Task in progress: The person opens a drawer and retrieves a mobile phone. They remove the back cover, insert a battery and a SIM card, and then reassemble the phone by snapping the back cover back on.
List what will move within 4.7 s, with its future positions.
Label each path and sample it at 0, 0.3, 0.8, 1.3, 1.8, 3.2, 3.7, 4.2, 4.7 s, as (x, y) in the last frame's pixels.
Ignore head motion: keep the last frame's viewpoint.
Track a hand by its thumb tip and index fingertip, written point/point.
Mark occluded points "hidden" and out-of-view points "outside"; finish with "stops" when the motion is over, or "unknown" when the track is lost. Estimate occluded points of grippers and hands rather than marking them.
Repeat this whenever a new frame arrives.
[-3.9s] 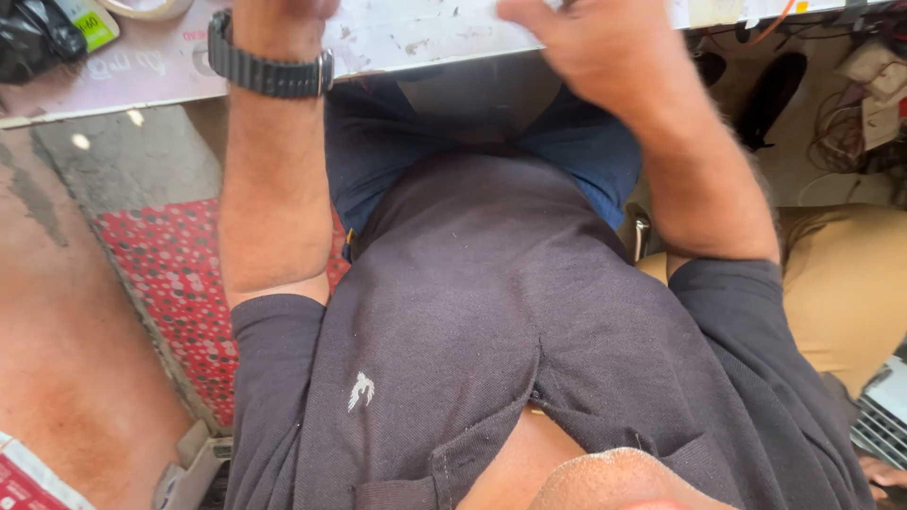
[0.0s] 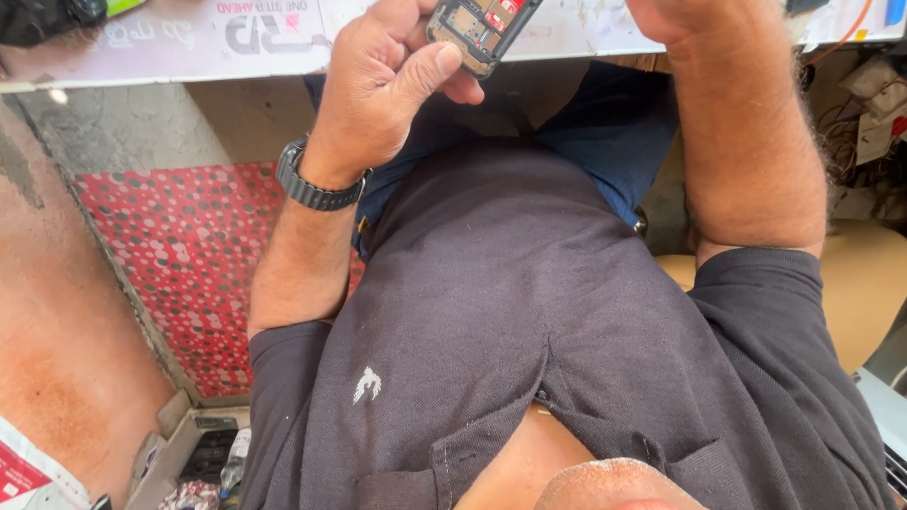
black and blue mobile phone: (485, 23) (473, 31) (514, 47) (504, 28) (449, 131) (515, 53) (501, 81) (501, 78) (490, 72)
left hand: (452, 46)/(461, 9) (437, 52)/(449, 14) (438, 77)/(461, 41) (432, 69)/(443, 28) (420, 175)/(431, 149) (463, 93)/(432, 60) (481, 66)/(449, 54) (476, 58)/(447, 46) (462, 60)/(431, 46)

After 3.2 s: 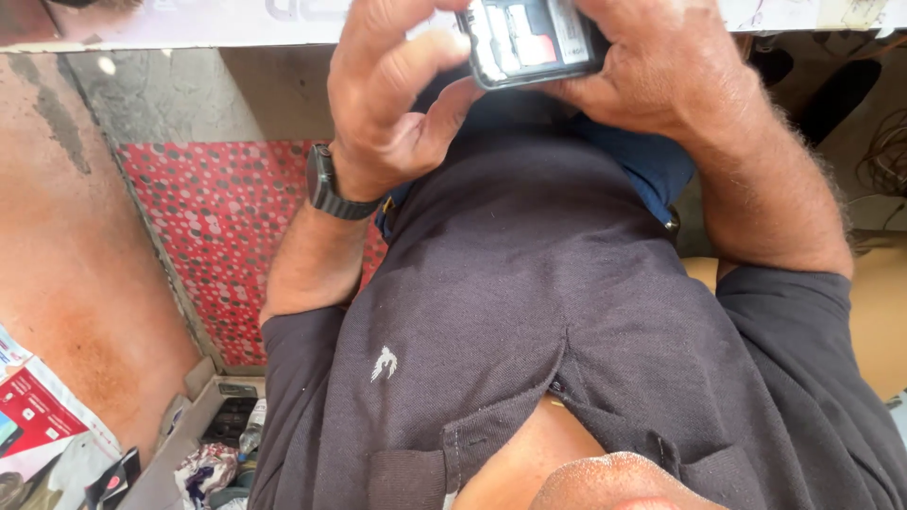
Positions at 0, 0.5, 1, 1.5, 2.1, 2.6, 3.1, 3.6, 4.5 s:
black and blue mobile phone: (546, 37) (528, 65) (529, 63) (518, 56) (554, 49) (546, 39) (571, 14) outside outside
left hand: (490, 77)/(459, 41) (508, 49)/(475, 35) (504, 42)/(475, 28) (491, 43)/(459, 28) outside (499, 36)/outside (520, 18)/outside (553, 12)/outside outside
right hand: (536, 78)/(558, 4) (545, 130)/(502, 10) (530, 114)/(510, 12) (523, 108)/(502, 1) (569, 9)/outside outside/(529, 30) outside outside outside

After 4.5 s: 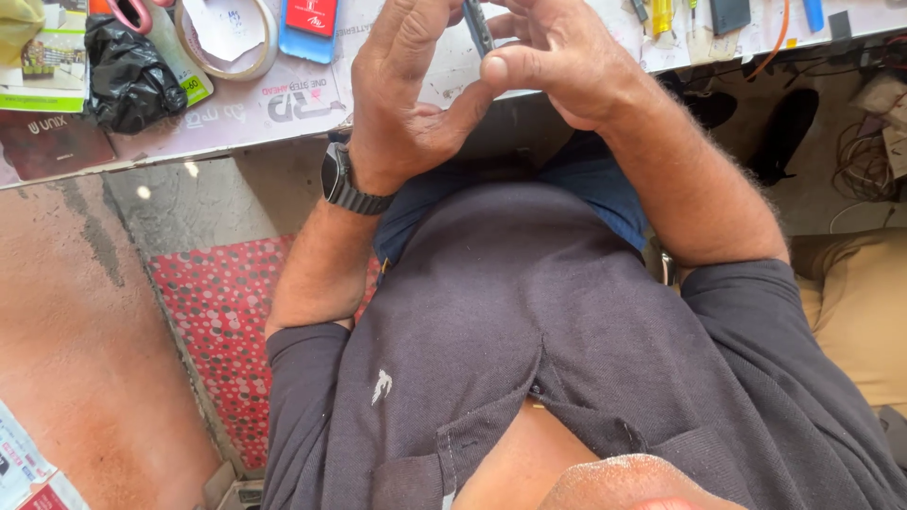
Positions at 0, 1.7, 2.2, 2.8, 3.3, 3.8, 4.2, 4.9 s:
black and blue mobile phone: (478, 23) (490, 75) (484, 90) (471, 72) (493, 67) (486, 67) (480, 68) (476, 73)
left hand: (497, 71)/outside (456, 77)/(487, 37) (453, 106)/(483, 53) (455, 88)/(461, 56) (452, 70)/(451, 53) (472, 90)/(459, 43) (466, 89)/(467, 49) (458, 94)/(453, 41)

